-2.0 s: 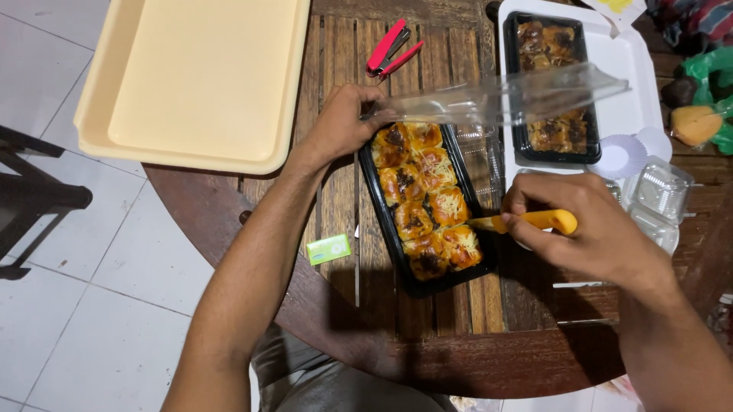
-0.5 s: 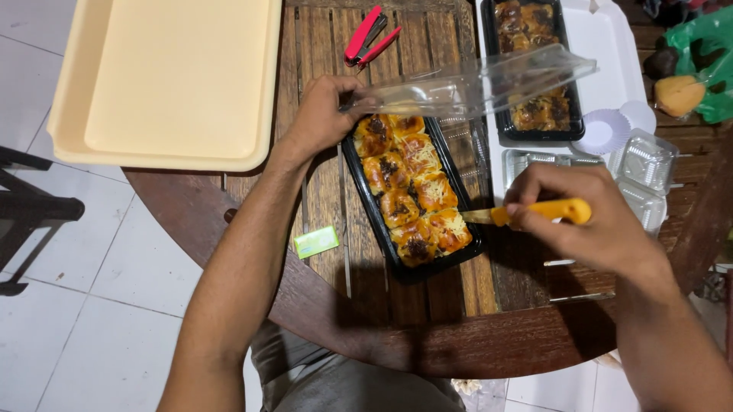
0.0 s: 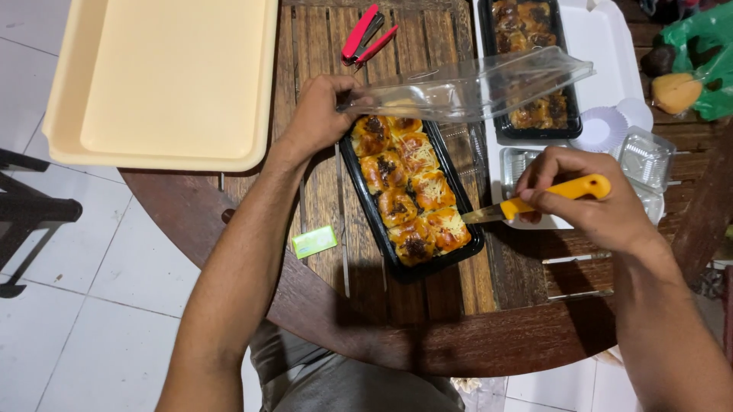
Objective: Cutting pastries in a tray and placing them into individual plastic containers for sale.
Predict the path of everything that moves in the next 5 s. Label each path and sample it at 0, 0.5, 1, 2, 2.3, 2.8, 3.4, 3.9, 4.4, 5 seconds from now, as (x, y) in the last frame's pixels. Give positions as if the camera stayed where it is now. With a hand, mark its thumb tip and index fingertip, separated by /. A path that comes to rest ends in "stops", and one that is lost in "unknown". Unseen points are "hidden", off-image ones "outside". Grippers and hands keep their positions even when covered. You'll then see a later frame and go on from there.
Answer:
yellow-handled knife: (535, 201) (542, 207) (532, 229) (541, 249) (577, 255) (516, 313) (499, 297) (496, 297) (506, 281) (497, 277)
large clear plastic lid: (467, 88) (466, 87) (462, 50) (385, 27) (388, 26) (383, 31) (383, 34) (384, 36) (385, 37) (394, 39)
left hand: (374, 107)/(370, 105) (373, 106)/(371, 103) (370, 106)/(372, 96) (358, 80)/(357, 87) (359, 83)/(359, 88) (356, 83)/(356, 87) (358, 82)/(357, 90) (357, 83)/(357, 89) (359, 83)/(358, 85) (370, 99)/(359, 94)
right hand: (523, 199)/(539, 202) (527, 203)/(550, 211) (517, 227)/(526, 233) (529, 244)/(539, 255) (569, 245)/(585, 262) (505, 305)/(526, 319) (482, 289)/(502, 302) (475, 295)/(485, 295) (490, 274)/(507, 283) (476, 274)/(493, 281)

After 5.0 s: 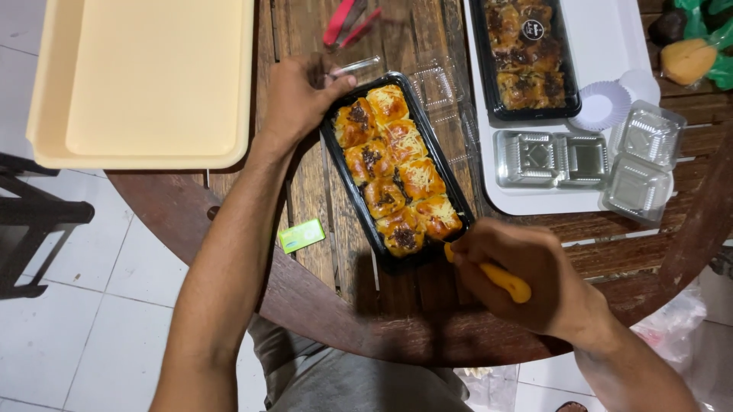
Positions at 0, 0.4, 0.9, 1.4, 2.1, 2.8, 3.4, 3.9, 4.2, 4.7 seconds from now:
yellow-handled knife: (479, 267) (477, 261) (473, 245) (483, 225) (472, 238) (473, 263) (467, 243) (455, 290) (450, 296) (534, 260)
large clear plastic lid: (372, 21) (377, 24) (379, 18) (377, 18) (384, 21) (391, 26) (409, 28) (426, 23) (421, 26) (419, 23)
left hand: (352, 85)/(340, 82) (351, 82)/(343, 73) (351, 83)/(343, 70) (352, 83)/(341, 79) (361, 97)/(344, 90) (358, 97)/(353, 91) (358, 98)/(349, 103) stops
right hand: (458, 264)/(474, 271) (462, 258)/(487, 271) (454, 245)/(484, 257) (467, 218)/(496, 234) (444, 232)/(471, 245) (453, 264)/(474, 275) (450, 247)/(475, 256) (444, 290)/(461, 305) (438, 301)/(462, 327) (536, 288)/(541, 264)

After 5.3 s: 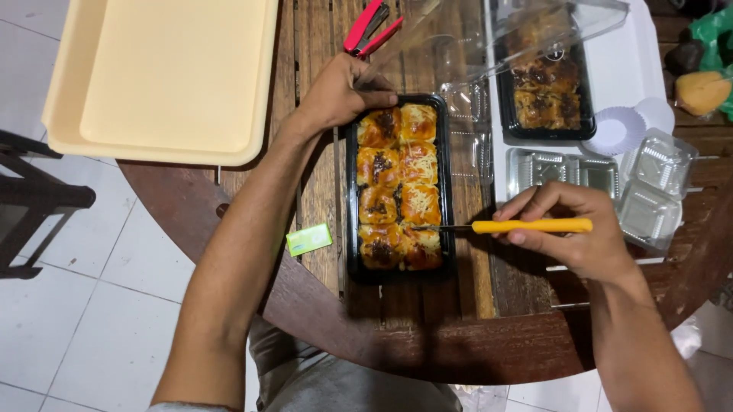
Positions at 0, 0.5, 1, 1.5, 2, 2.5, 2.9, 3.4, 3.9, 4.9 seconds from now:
yellow-handled knife: (504, 227) (491, 224) (489, 226) (492, 228) (501, 197) (504, 186) (500, 179) (500, 181) (496, 190) (500, 188)
large clear plastic lid: (487, 37) (475, 29) (488, 35) (493, 37) (493, 41) (495, 41) (496, 38) (491, 35) (477, 28) (483, 64)
left hand: (397, 104)/(392, 100) (398, 102)/(396, 95) (398, 103)/(394, 97) (399, 104)/(393, 98) (397, 103)/(391, 95) (399, 103)/(392, 99) (401, 102)/(393, 96) (401, 101)/(395, 96) (399, 103)/(395, 97) (387, 89)/(377, 97)
right hand: (510, 242)/(524, 224) (493, 241)/(502, 224) (487, 240)/(498, 234) (489, 245)/(504, 241) (491, 211)/(500, 202) (499, 193)/(511, 185) (498, 177)/(513, 170) (501, 174)/(511, 170) (484, 194)/(493, 186) (502, 175)/(509, 180)

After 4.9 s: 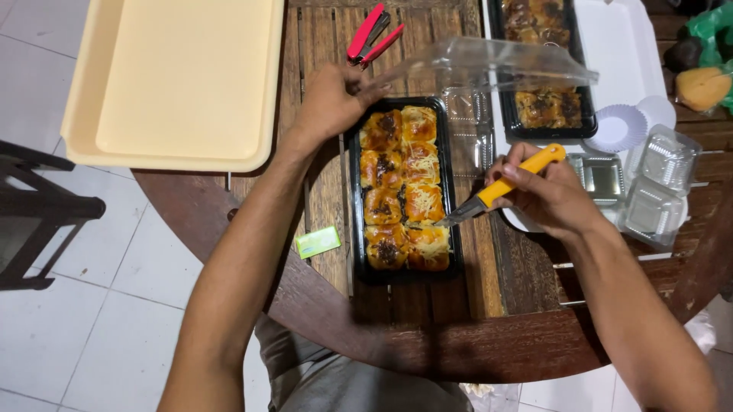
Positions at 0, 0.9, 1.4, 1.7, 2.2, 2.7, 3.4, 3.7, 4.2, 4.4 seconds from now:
yellow-handled knife: (502, 187) (528, 180) (542, 199) (529, 217) (540, 205) (545, 193) (523, 173) (521, 173) (521, 188) (521, 188)
large clear plastic lid: (481, 66) (399, 21) (392, 23) (383, 24) (393, 23) (410, 18) (386, 12) (381, 11) (378, 16) (378, 17)
left hand: (389, 93)/(379, 102) (365, 61)/(363, 103) (353, 69)/(347, 63) (347, 70)/(329, 42) (379, 71)/(358, 11) (453, 74)/(444, 48) (390, 51)/(387, 35) (363, 49)/(371, 39) stops
right hand: (503, 173)/(511, 178) (546, 167)/(545, 158) (553, 183)/(565, 173) (532, 202)/(553, 155) (541, 178)/(532, 162) (537, 170)/(542, 149) (512, 177)/(513, 166) (514, 182)/(514, 168) (451, 237)/(446, 208) (436, 266)/(428, 221)

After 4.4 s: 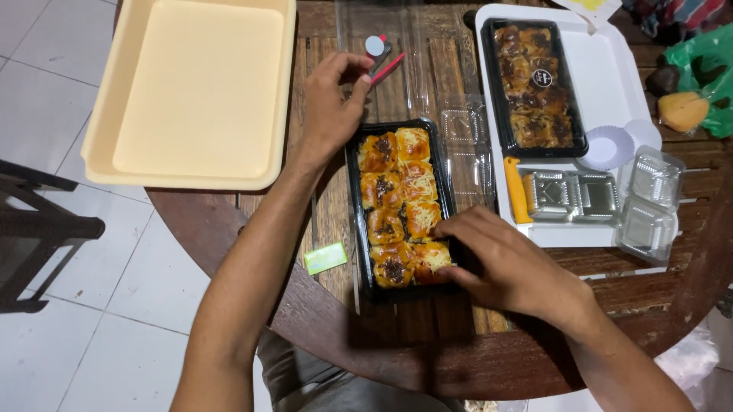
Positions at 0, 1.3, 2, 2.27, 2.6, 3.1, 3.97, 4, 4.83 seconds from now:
large clear plastic lid: (380, 48) (378, 45) (378, 44) (378, 44) (378, 45) (381, 44) (380, 46) (380, 46) (388, 26)
cheese-topped pastry piece: (431, 262) (432, 261) (432, 262) (433, 262) (433, 260) (433, 260) (444, 253) (445, 252) (482, 169)
left hand: (367, 78)/(371, 70) (368, 78)/(371, 72) (368, 79)/(370, 74) (368, 79)/(370, 74) (367, 79)/(369, 73) (383, 77)/(386, 68) (391, 71)/(390, 66) (391, 71)/(391, 66) (416, 68)/(417, 59)
right hand: (439, 280)/(431, 236) (431, 284)/(433, 247) (427, 284)/(431, 250) (433, 289)/(437, 261) (434, 281)/(448, 262) (438, 282)/(451, 268) (459, 260)/(485, 243) (461, 259)/(488, 242) (499, 173)/(527, 162)

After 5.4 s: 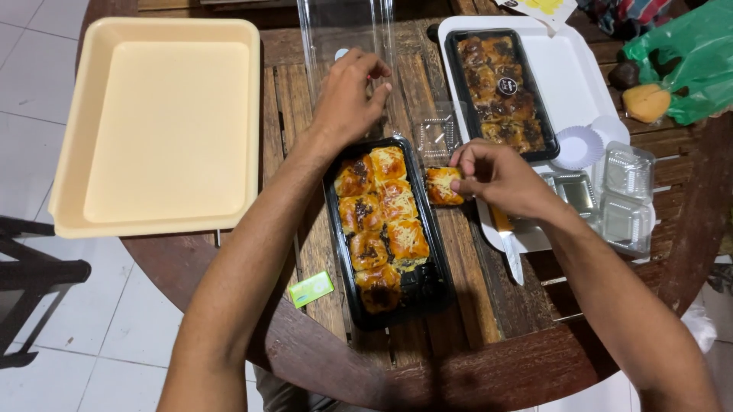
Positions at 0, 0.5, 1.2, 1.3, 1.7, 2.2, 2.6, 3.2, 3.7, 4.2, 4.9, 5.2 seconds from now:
left hand: (389, 88)/(387, 80) (409, 98)/(402, 91) (423, 123)/(419, 118) (425, 123)/(420, 119) (427, 117)/(424, 117) (440, 117)/(439, 111) (439, 116)/(439, 115) (439, 113)/(439, 114) (440, 113)/(440, 111) (440, 108)/(440, 106) (438, 110)/(436, 107) (443, 114)/(444, 98)
right hand: (458, 186)/(471, 179) (463, 182)/(463, 180) (452, 209)/(460, 174) (450, 208)/(460, 172) (463, 219)/(470, 177) (468, 217)/(471, 211) (460, 209)/(475, 185) (456, 222)/(467, 189) (461, 210)/(470, 208) (467, 207)/(462, 201) (459, 201)/(467, 161) (452, 207)/(447, 145)

